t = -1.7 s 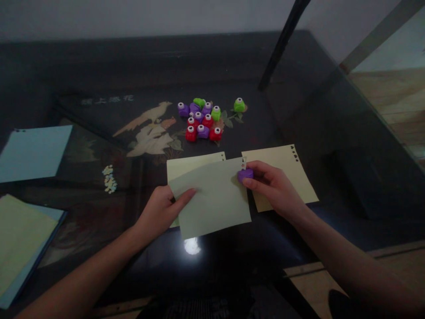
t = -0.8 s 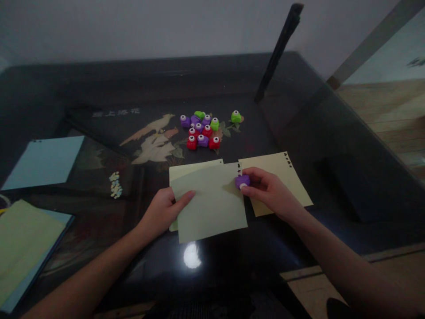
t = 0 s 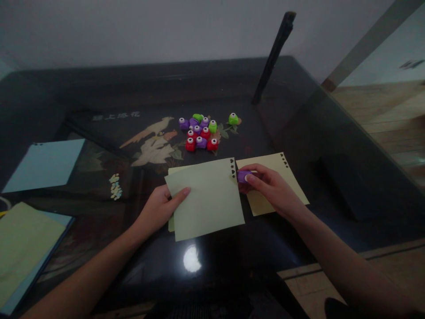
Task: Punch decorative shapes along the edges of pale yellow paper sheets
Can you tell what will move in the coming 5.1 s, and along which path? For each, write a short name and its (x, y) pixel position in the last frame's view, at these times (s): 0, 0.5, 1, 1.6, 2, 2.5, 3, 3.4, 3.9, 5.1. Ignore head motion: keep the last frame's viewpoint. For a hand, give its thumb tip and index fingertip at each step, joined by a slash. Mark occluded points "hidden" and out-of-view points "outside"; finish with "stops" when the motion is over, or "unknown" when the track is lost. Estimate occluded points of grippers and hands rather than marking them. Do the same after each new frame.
purple craft punch: (244, 177) (246, 175) (247, 174) (249, 170) (254, 148) (237, 127) (237, 125) (236, 124) stops
pale yellow paper sheet: (205, 198) (205, 199) (201, 194) (199, 192) (203, 201) (204, 200) (204, 200) (203, 200) (202, 197) (254, 172)
left hand: (191, 190)/(191, 195) (192, 191)/(192, 195) (186, 187)/(186, 190) (183, 183)/(187, 182) (191, 189)/(193, 190) (189, 188)/(193, 189) (189, 188)/(193, 188) (189, 187)/(192, 188) (186, 186)/(191, 187) (223, 152)/(222, 127)
right hand: (243, 176)/(239, 174) (245, 173)/(240, 172) (246, 172)/(241, 166) (245, 175)/(242, 163) (253, 146)/(250, 145) (233, 126)/(235, 125) (230, 127)/(233, 114) (231, 129)/(229, 115) (236, 120)/(236, 112) (285, 167)/(285, 152)

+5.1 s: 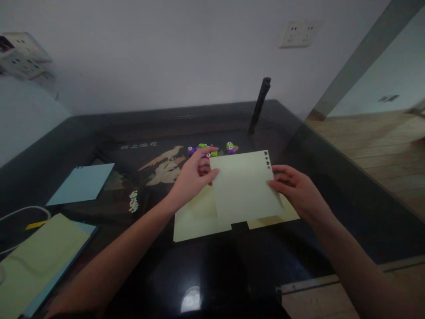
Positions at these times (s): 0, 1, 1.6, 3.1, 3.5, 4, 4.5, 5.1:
pale yellow paper sheet: (244, 187) (264, 198) (264, 200) (261, 196) (260, 195) (260, 195) (258, 198) (258, 198)
left hand: (219, 171)/(219, 154) (239, 183)/(243, 180) (239, 183)/(243, 179) (264, 222)/(267, 217) (263, 220)/(267, 216) (261, 220)/(267, 216) (268, 221)/(274, 215) (187, 197)/(185, 182)
right hand: (267, 183)/(269, 172) (281, 192)/(280, 184) (281, 192)/(278, 184) (298, 219)/(287, 215) (298, 220)/(288, 215) (295, 219)/(286, 213) (293, 209)/(286, 204) (220, 196)/(216, 175)

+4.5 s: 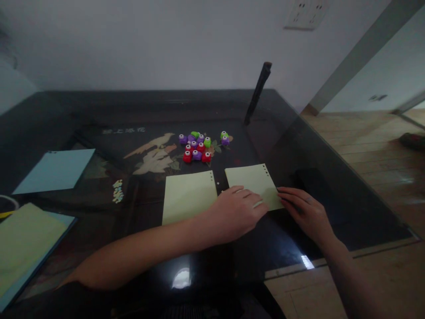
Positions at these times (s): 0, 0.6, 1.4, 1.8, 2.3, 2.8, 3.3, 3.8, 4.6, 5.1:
pale yellow paper sheet: (190, 198) (190, 198) (187, 198) (186, 194) (186, 192) (186, 193) (186, 194) (186, 193) (186, 192) (196, 206)
green craft punch: (207, 142) (207, 142) (207, 142) (207, 142) (207, 142) (207, 142) (207, 142) (208, 142) (225, 153) (235, 179)
left hand: (258, 214)/(265, 207) (176, 187)/(175, 172) (175, 186)/(174, 177) (172, 181)/(167, 174) (176, 183)/(178, 184) (177, 183)/(180, 185) (177, 183)/(179, 186) (177, 182)/(181, 183) (176, 182)/(179, 185) (182, 192)/(183, 199)
right hand: (283, 201)/(276, 196) (212, 187)/(208, 166) (211, 175)/(207, 171) (208, 177)/(208, 169) (209, 177)/(212, 173) (208, 178)/(213, 176) (218, 149)/(216, 152) (207, 145)/(210, 139) (222, 158)/(223, 150) (234, 182)/(231, 173)

